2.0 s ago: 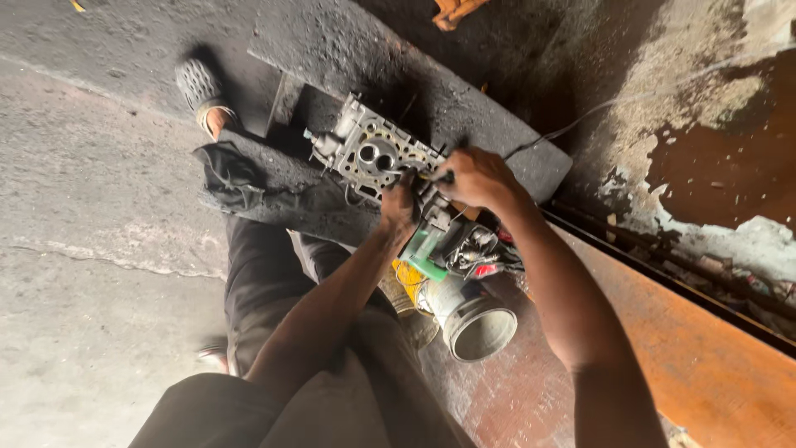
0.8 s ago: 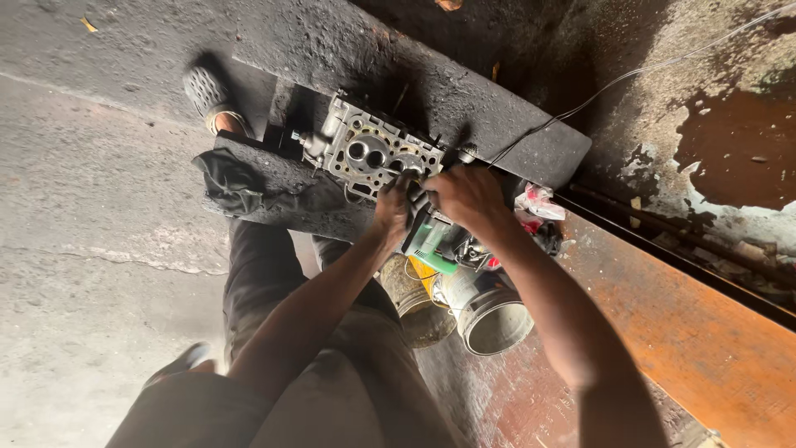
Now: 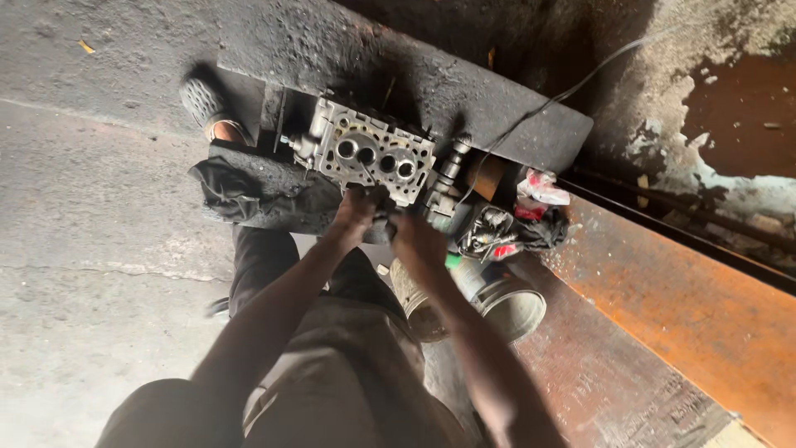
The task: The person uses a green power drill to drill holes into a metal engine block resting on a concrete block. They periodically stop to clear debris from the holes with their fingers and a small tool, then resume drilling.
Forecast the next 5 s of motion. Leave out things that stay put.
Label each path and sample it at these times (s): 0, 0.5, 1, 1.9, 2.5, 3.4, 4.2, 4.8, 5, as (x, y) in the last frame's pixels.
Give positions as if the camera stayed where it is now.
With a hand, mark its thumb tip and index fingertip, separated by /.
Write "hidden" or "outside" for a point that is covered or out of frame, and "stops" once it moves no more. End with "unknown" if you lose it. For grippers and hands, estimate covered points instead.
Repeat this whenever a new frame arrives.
green-handled screwdriver: (377, 199) (390, 203) (382, 190) (387, 191) (391, 171) (378, 169) (385, 167) (403, 168) (397, 176)
left hand: (393, 186)/(389, 185) (395, 184)/(404, 191) (382, 175)/(379, 182) (383, 162)/(390, 169) (381, 156)/(400, 155) (370, 156)/(386, 149) (370, 157)/(390, 164) (387, 164)/(405, 162) (383, 158)/(400, 162)
right hand: (391, 229)/(392, 230) (394, 218)/(399, 215) (382, 204)/(381, 189) (390, 212)/(394, 186) (414, 191)/(396, 175) (400, 189)/(389, 168) (415, 174)/(414, 176) (440, 183)/(436, 173) (427, 202)/(419, 183)

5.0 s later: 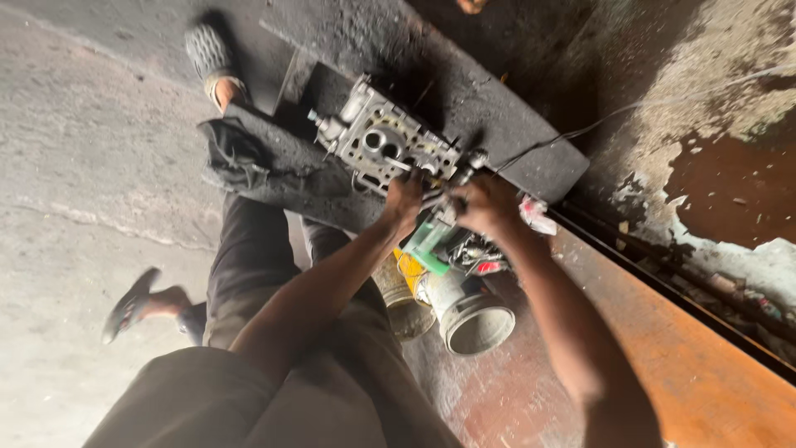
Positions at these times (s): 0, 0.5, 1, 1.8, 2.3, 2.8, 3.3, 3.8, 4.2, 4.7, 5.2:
green power drill: (432, 234) (432, 234) (432, 234) (432, 234) (432, 234) (440, 245) (465, 260) (440, 264) (460, 221) (441, 222) (430, 276)
green-handled screwdriver: (429, 183) (433, 176) (412, 193) (424, 196) (400, 238) (396, 235) (392, 231) (381, 221) (370, 210) stops
round metal drill attachment: (478, 158) (478, 158) (478, 158) (478, 158) (478, 158) (476, 162) (469, 186) (410, 167) (410, 157) (413, 150) (406, 186)
left hand: (421, 163)/(433, 170) (428, 159)/(444, 170) (420, 179)/(421, 194) (426, 174)/(437, 192) (419, 247)/(411, 244) (411, 220)/(413, 211) (418, 254)/(413, 241) (445, 208)/(459, 222) (450, 154)/(470, 182) (444, 152)/(460, 181) (439, 208)/(444, 223)
right hand: (454, 214)/(450, 194) (465, 199)/(456, 174) (425, 226)/(429, 213) (447, 226)/(450, 226) (399, 280)/(412, 257) (435, 268)/(465, 252) (462, 303)/(477, 289) (458, 329)/(489, 284) (495, 285)/(501, 216) (470, 273)/(489, 221) (439, 331)/(480, 284)

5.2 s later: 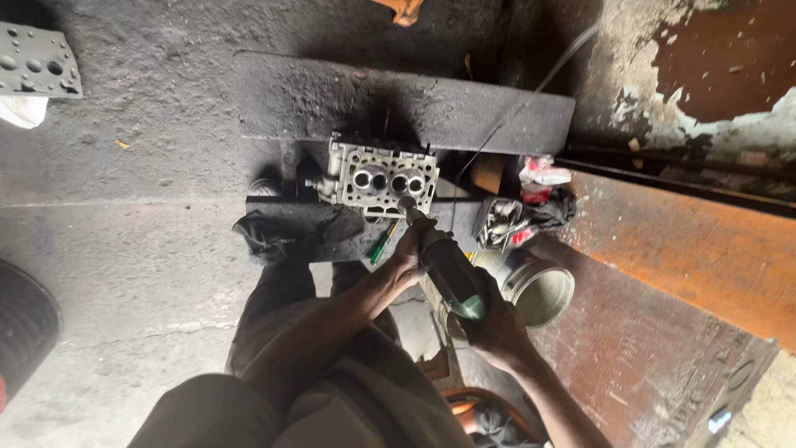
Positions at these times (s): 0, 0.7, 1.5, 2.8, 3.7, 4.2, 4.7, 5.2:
green power drill: (449, 271) (467, 207) (460, 228) (421, 226) (409, 245) (437, 192) (392, 243) (440, 207)
round metal drill attachment: (407, 205) (397, 177) (396, 172) (367, 157) (367, 166) (363, 163) (351, 153) (364, 161)
left hand: (431, 215)/(442, 225) (427, 158)/(439, 165) (434, 175)/(445, 193) (398, 172)/(404, 178) (392, 190)/(396, 200) (392, 154)/(403, 159) (368, 186)/(399, 196) (408, 168)/(421, 176)
right hand: (460, 314)/(479, 264) (522, 192)/(470, 192) (457, 270)/(464, 250) (449, 264)/(445, 200) (432, 296)/(430, 219) (475, 175)/(422, 167) (411, 292)/(410, 231) (445, 245)/(452, 195)

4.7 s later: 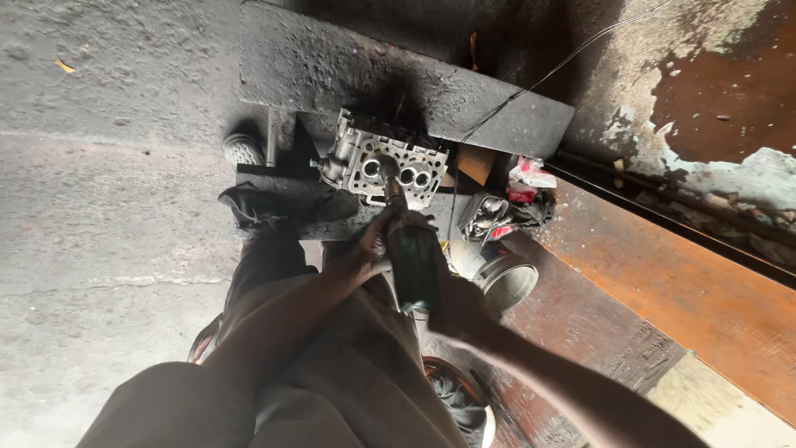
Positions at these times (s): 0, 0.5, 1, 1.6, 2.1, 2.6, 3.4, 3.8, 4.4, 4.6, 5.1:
green power drill: (414, 259) (461, 227) (433, 309) (436, 260) (463, 280) (441, 292) (462, 250) (466, 282) (431, 326) (441, 327) (453, 326)
round metal drill attachment: (387, 165) (393, 170) (428, 227) (421, 211) (435, 213) (438, 212) (493, 163) (485, 198) (403, 274) (422, 272) (447, 266)
left hand: (396, 199)/(427, 214) (434, 182)/(444, 190) (442, 252)/(440, 253) (433, 206)/(441, 215) (455, 218)/(458, 223) (457, 234)/(454, 232) (495, 219)/(493, 200) (511, 242)/(499, 221) (433, 290)/(423, 278) (450, 288)/(438, 276) (477, 290)/(469, 279)
right hand: (433, 312)/(436, 252) (470, 272)/(478, 219) (444, 354)/(462, 306) (466, 320)/(463, 254) (481, 325)/(497, 276) (446, 344)/(459, 300) (453, 261)/(457, 239) (462, 295)/(461, 280) (447, 329)/(447, 316) (456, 333)/(459, 320) (460, 334)/(462, 325)

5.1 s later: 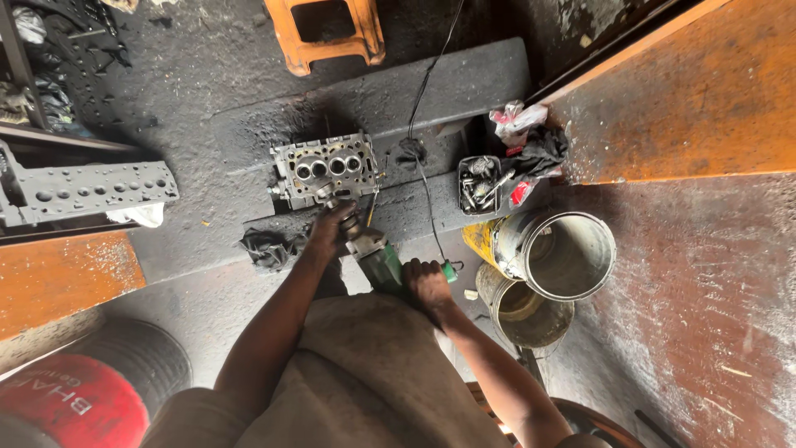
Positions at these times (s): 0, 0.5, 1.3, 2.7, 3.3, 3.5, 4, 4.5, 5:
green power drill: (376, 259) (421, 200) (401, 219) (460, 285) (516, 294) (510, 299) (522, 296) (527, 287) (528, 286)
round metal drill attachment: (323, 190) (411, 130) (375, 131) (447, 178) (475, 178) stops
left hand: (356, 199)/(355, 196) (299, 263)/(289, 246) (305, 219)/(316, 208) (468, 181)/(461, 187) (498, 196)/(490, 195) (503, 201)/(496, 200) (519, 206)/(517, 205) (517, 207)/(514, 202) (499, 201)/(495, 199)
right hand: (411, 276)/(407, 265) (433, 247)/(449, 233) (417, 272)/(430, 249) (451, 334)/(473, 283) (536, 347)/(511, 310) (506, 341)/(529, 311) (528, 330)/(535, 310) (531, 321)/(538, 302) (530, 322)/(543, 302)

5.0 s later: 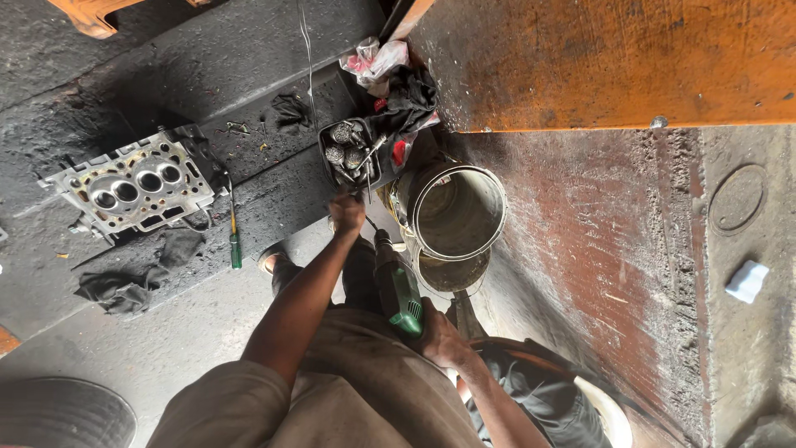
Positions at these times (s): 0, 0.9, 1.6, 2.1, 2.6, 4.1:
green power drill: (398, 289) (401, 291) (395, 294) (365, 288) (289, 324) (282, 349)
left hand: (360, 185)/(356, 182) (350, 169)/(348, 166) (375, 178)/(357, 176) (241, 218)/(239, 223) (219, 249)/(194, 242) (166, 280)/(185, 266)
right hand: (402, 333)/(418, 300) (401, 333)/(418, 305) (402, 335)/(414, 304) (395, 335)/(389, 278) (344, 372)/(317, 298) (343, 389)/(309, 330)

